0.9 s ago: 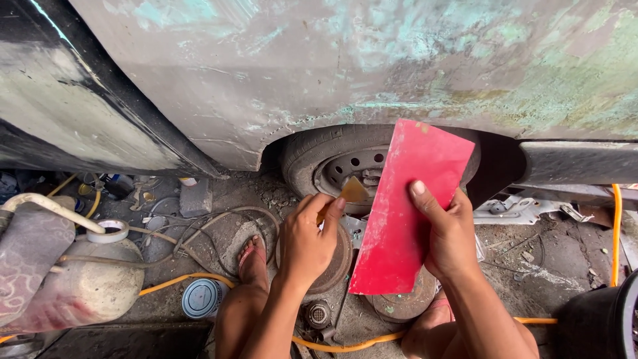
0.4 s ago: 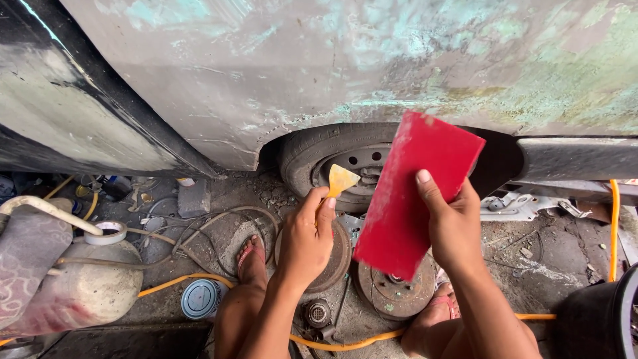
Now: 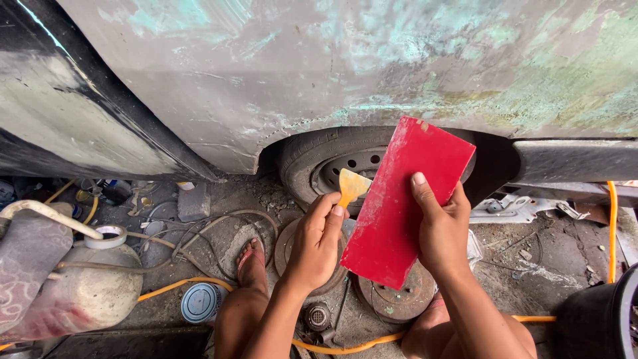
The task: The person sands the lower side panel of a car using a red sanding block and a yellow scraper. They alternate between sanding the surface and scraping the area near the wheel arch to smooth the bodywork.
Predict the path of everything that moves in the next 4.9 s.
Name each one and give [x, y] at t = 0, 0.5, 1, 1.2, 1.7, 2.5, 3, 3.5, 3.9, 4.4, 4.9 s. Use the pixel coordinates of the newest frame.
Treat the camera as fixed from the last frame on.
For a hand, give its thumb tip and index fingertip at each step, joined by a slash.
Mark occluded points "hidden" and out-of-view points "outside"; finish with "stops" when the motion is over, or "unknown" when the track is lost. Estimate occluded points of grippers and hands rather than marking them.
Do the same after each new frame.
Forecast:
red rectangular plastic sheet: [408, 201] [409, 204] [403, 210] [401, 211] [398, 213] [408, 205] [419, 202] [371, 196] [341, 216] [359, 202] [392, 175]
small yellow scraper: [350, 189] [353, 193] [351, 199] [350, 201] [348, 204] [358, 212] [330, 180] [333, 182] [340, 180] [355, 179] [353, 193]
left hand: [333, 208]/[346, 203] [336, 208]/[351, 207] [335, 212]/[350, 212] [332, 213]/[348, 213] [329, 220]/[348, 213] [343, 228]/[353, 218] [316, 200]/[323, 220] [328, 202]/[336, 207] [337, 207]/[342, 204] [348, 209]/[361, 196] [344, 215]/[354, 225]
right hand: [417, 169]/[423, 175] [414, 174]/[422, 178] [408, 179]/[417, 183] [405, 180]/[413, 182] [399, 183]/[407, 185] [419, 177]/[423, 172] [422, 180]/[427, 175] [375, 212]/[367, 186] [373, 230]/[341, 202] [391, 218]/[358, 191] [408, 195]/[394, 166]

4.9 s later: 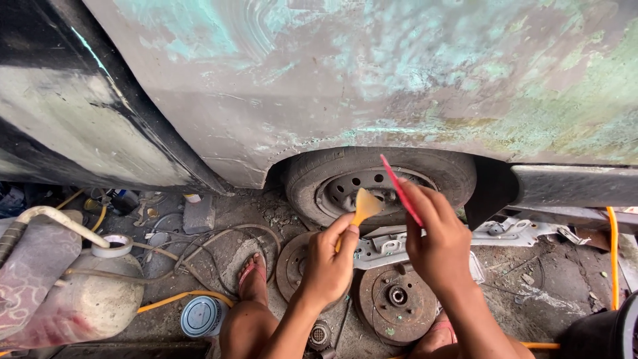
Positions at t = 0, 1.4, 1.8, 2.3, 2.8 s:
red rectangular plastic sheet: [402, 193] [413, 193] [359, 223] [359, 222] [373, 215]
small yellow scraper: [364, 208] [357, 200] [362, 198] [357, 195] [356, 200]
left hand: [354, 229]/[364, 239] [348, 220]/[362, 224] [349, 224]/[359, 233] [343, 221]/[355, 226] [343, 220]/[356, 232]
right hand: [417, 212]/[404, 185] [420, 209]/[413, 186] [385, 234]/[365, 212] [389, 234]/[367, 208] [396, 231]/[377, 205]

